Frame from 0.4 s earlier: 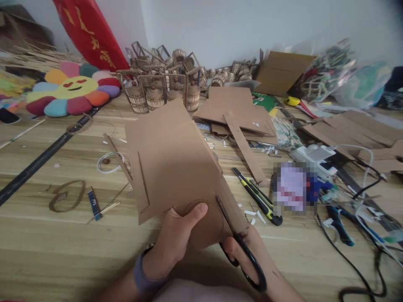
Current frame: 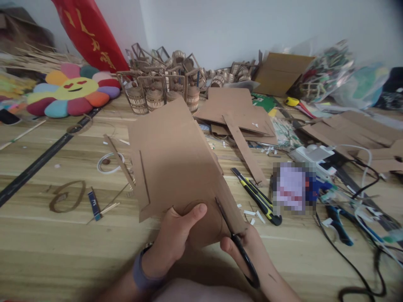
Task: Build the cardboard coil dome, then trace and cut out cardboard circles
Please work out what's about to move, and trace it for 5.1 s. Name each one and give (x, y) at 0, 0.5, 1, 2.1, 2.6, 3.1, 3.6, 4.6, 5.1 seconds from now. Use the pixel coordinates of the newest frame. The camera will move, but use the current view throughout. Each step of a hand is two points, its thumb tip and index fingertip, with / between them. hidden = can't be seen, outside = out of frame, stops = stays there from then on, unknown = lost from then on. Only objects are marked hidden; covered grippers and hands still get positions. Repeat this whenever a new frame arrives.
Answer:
black scissors: (236, 240) (239, 240) (237, 240) (243, 244) (254, 224) (244, 222) (280, 250) (269, 238) (262, 232)
large cardboard sheet: (176, 164) (175, 166) (174, 165) (186, 161) (193, 167) (198, 177) (199, 183) (201, 181) (201, 179)
left hand: (206, 203)/(205, 200) (207, 204)/(205, 198) (207, 204)/(204, 197) (203, 199)/(203, 194) (213, 206)/(210, 198) (217, 213)/(220, 208) (217, 218)/(216, 211) (217, 222)/(217, 214) (218, 226)/(219, 218)
right hand: (220, 242)/(205, 219) (218, 236)/(226, 245) (214, 238)/(221, 246) (215, 253)/(227, 251) (235, 223)/(236, 210) (227, 219)/(231, 210) (260, 241)/(259, 256) unknown

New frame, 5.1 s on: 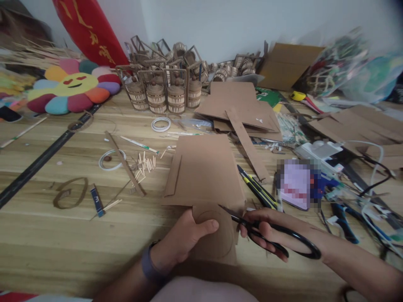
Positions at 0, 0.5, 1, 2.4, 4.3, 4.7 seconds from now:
black scissors: (268, 231) (266, 231) (266, 230) (259, 231) (274, 248) (315, 241)
large cardboard sheet: (204, 176) (206, 176) (215, 172) (220, 168) (213, 173) (210, 178)
left hand: (221, 224)/(222, 216) (221, 224)/(222, 215) (218, 217)/(219, 211) (216, 213)/(217, 218) (219, 216)/(221, 218) (221, 219)/(220, 218)
right hand: (259, 222)/(244, 238) (241, 234)/(249, 242) (240, 224)/(249, 222) (248, 242)/(243, 230) (276, 245)/(244, 242) (298, 241)/(268, 228)

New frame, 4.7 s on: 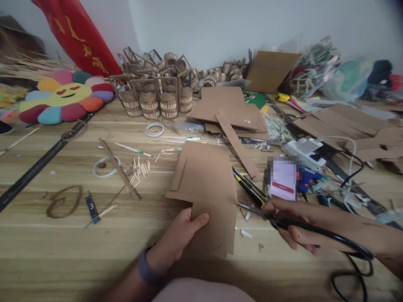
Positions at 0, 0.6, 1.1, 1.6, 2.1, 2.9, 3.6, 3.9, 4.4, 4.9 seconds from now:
black scissors: (293, 226) (257, 214) (241, 211) (238, 209) (236, 209) (252, 213) (284, 247) stops
large cardboard sheet: (204, 179) (209, 179) (206, 175) (202, 173) (201, 172) (204, 170) (204, 170) (205, 173) (205, 189) (238, 120)
cardboard piece with traced circle: hidden hidden (213, 234) (209, 234) (207, 232) (208, 242) (195, 209) (197, 210) (205, 239) (204, 223)
left hand: (212, 215)/(213, 216) (214, 218)/(218, 222) (216, 220)/(222, 223) (214, 218)/(219, 221) (211, 219)/(217, 223) (211, 220)/(212, 221) (189, 200)/(191, 197) (188, 201)/(189, 196) (194, 227)/(197, 229) (196, 213)/(198, 209)
right hand: (279, 228)/(257, 221) (239, 217)/(244, 226) (218, 212)/(232, 218) (215, 218)/(231, 218) (219, 221)/(225, 219) (239, 222)/(242, 215) (253, 207)/(250, 206) (223, 196)/(226, 192) (230, 190)/(229, 190) (264, 135)/(261, 135)

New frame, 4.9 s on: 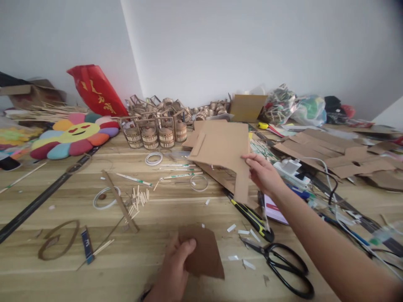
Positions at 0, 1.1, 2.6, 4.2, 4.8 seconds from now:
black scissors: (280, 263) (280, 263) (278, 262) (220, 234) (219, 246)
cardboard piece with traced circle: (201, 250) (214, 212) (216, 242) (195, 229) (183, 228)
left hand: (194, 239)/(195, 235) (194, 233)/(194, 241) (206, 237)/(207, 243) (202, 228)/(207, 229) (188, 226)/(192, 227)
right hand: (245, 161)/(243, 161) (222, 214)/(224, 223) (289, 264)/(280, 259) (203, 236)/(212, 223) (223, 246)/(200, 245)

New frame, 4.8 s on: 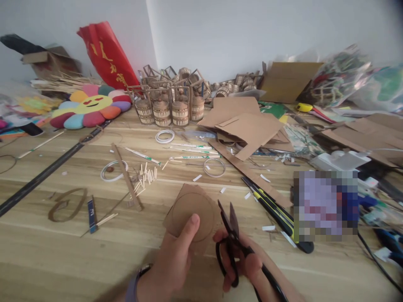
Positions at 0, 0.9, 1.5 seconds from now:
black scissors: (238, 249) (266, 250) (250, 270)
cardboard piece with traced circle: (192, 218) (205, 228) (215, 242)
left hand: (200, 218)/(203, 218) (216, 232)/(216, 220) (223, 247)/(235, 229)
right hand: (250, 258)/(212, 242) (232, 237)/(239, 233) (231, 251)/(230, 243)

